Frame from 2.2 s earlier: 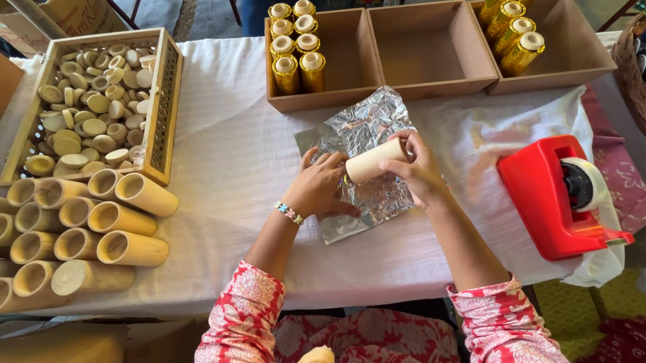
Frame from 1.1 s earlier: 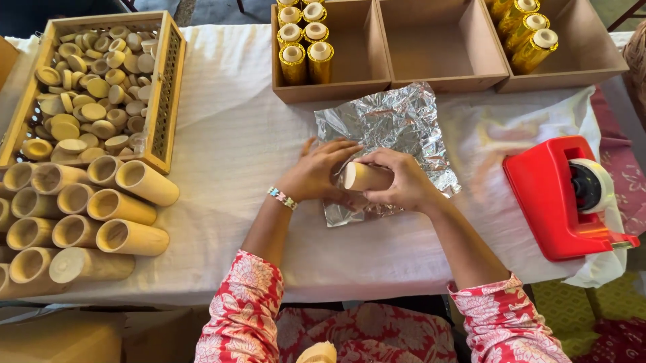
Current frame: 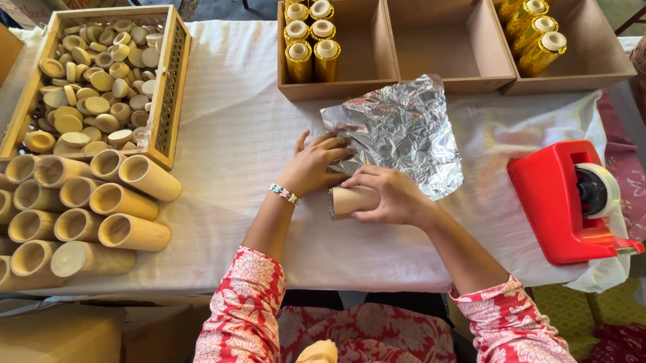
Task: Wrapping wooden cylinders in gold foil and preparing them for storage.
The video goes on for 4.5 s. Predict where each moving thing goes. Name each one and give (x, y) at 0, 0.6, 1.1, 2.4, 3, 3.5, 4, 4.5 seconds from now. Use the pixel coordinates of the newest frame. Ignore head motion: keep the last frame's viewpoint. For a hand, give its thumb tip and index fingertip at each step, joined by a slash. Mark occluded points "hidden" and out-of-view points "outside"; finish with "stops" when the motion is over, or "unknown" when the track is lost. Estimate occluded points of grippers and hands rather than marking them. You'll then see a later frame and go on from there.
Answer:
gold and silver foil sheet: (394, 141) (395, 146) (396, 138) (396, 141) (408, 143) (404, 141) (405, 146) (401, 149)
left hand: (346, 179)/(352, 153) (354, 196)/(349, 183) (354, 192)/(344, 182) (351, 207)/(355, 174) (349, 207)/(357, 166) (347, 168)/(347, 163) (348, 166)/(343, 176) (341, 159)/(344, 156)
right hand: (357, 216)/(346, 187) (362, 217)/(366, 191) (371, 222)/(361, 185) (370, 214)/(362, 178) (375, 206)/(364, 177) (375, 209)/(363, 182) (374, 211)/(367, 184) (374, 213)/(367, 186)

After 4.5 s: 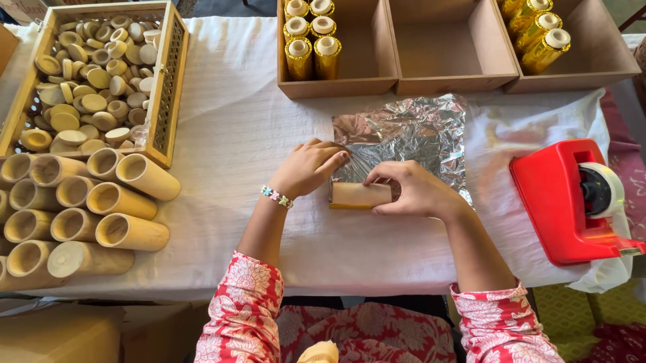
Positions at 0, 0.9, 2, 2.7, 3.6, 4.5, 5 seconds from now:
wooden cylinder: (360, 196) (361, 183) (362, 179) stops
gold and silver foil sheet: (402, 147) (402, 150) (399, 165) (394, 152) (400, 153) stops
left hand: (342, 158)/(345, 154) (338, 149)/(342, 152) (352, 182)/(352, 165) (353, 187)/(353, 170) (352, 181)/(352, 166) (347, 166)/(344, 163) (349, 171)/(350, 159)
right hand: (374, 212)/(368, 185) (374, 197)/(370, 171) (400, 180)/(405, 166) (410, 195)/(406, 172) (389, 159)/(397, 154) (372, 194)/(366, 172) (372, 192)/(364, 167)

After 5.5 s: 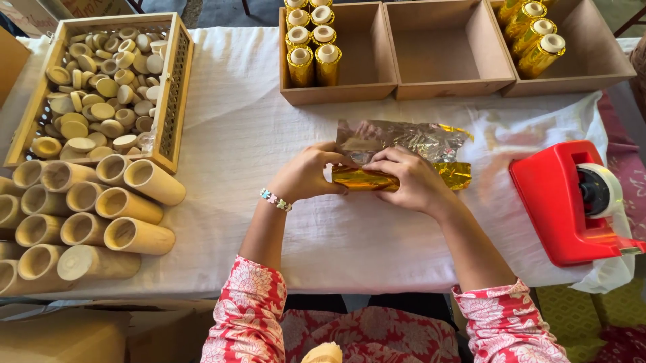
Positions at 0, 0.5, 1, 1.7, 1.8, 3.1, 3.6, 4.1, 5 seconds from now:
gold and silver foil sheet: (402, 156) (400, 162) (400, 168) (401, 165) (402, 166) (399, 182) (399, 175) stops
left hand: (344, 195)/(357, 165) (348, 200)/(356, 177) (349, 195)/(335, 179) (344, 158)/(339, 145) (345, 157)/(335, 138) (347, 150)/(342, 127) (344, 147)/(336, 130) (350, 165)/(340, 155) (346, 189)/(348, 171)
right hand: (376, 195)/(366, 168) (381, 202)/(365, 176) (380, 201)/(367, 176) (380, 199)/(368, 174) (379, 200)/(368, 175) (377, 209)/(367, 182) (373, 197)/(369, 172) (372, 183)/(370, 167) (375, 198)/(366, 169)

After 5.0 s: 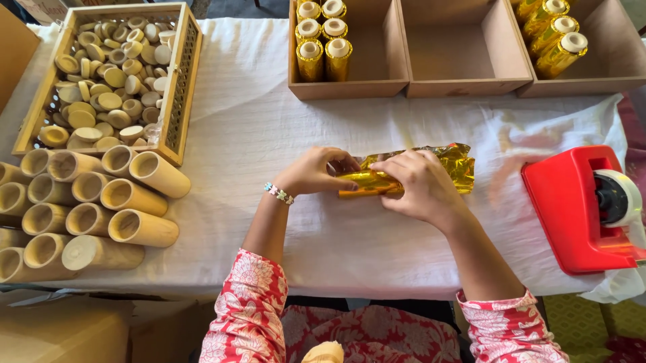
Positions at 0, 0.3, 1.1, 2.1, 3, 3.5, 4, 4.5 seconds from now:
gold and silver foil sheet: (406, 172) (406, 171) (401, 167) (401, 149) (399, 145) (399, 157) (398, 148) (397, 148)
left hand: (353, 187)/(355, 169) (354, 171)/(350, 160) (360, 177)/(356, 160) (348, 168)/(350, 138) (344, 165)/(351, 132) (345, 173)/(346, 151) (344, 157)/(350, 143) (349, 170)/(352, 148)
right hand: (382, 197)/(374, 167) (382, 195)/(378, 167) (403, 162)/(413, 144) (464, 146)/(476, 129) (410, 139)/(419, 141) (406, 145)/(413, 136) (374, 177)/(370, 147) (380, 169)/(374, 147)

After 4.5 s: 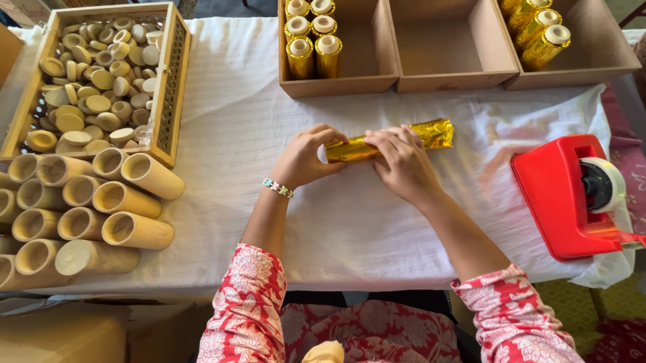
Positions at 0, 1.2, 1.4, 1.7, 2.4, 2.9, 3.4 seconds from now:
gold and silver foil sheet: (390, 141) (393, 143) (394, 144) (393, 143) (395, 143) (405, 125) (390, 111)
left hand: (342, 164)/(345, 142) (352, 172)/(360, 142) (351, 170)/(359, 139) (352, 169)/(358, 138) (364, 172)/(361, 128) (366, 166)/(362, 122) (373, 175)/(366, 128)
right hand: (373, 163)/(367, 141) (374, 166)/(374, 148) (374, 166)/(369, 148) (374, 163)/(377, 154) (376, 163)/(380, 146) (420, 133)/(425, 134) (469, 141)/(490, 111)

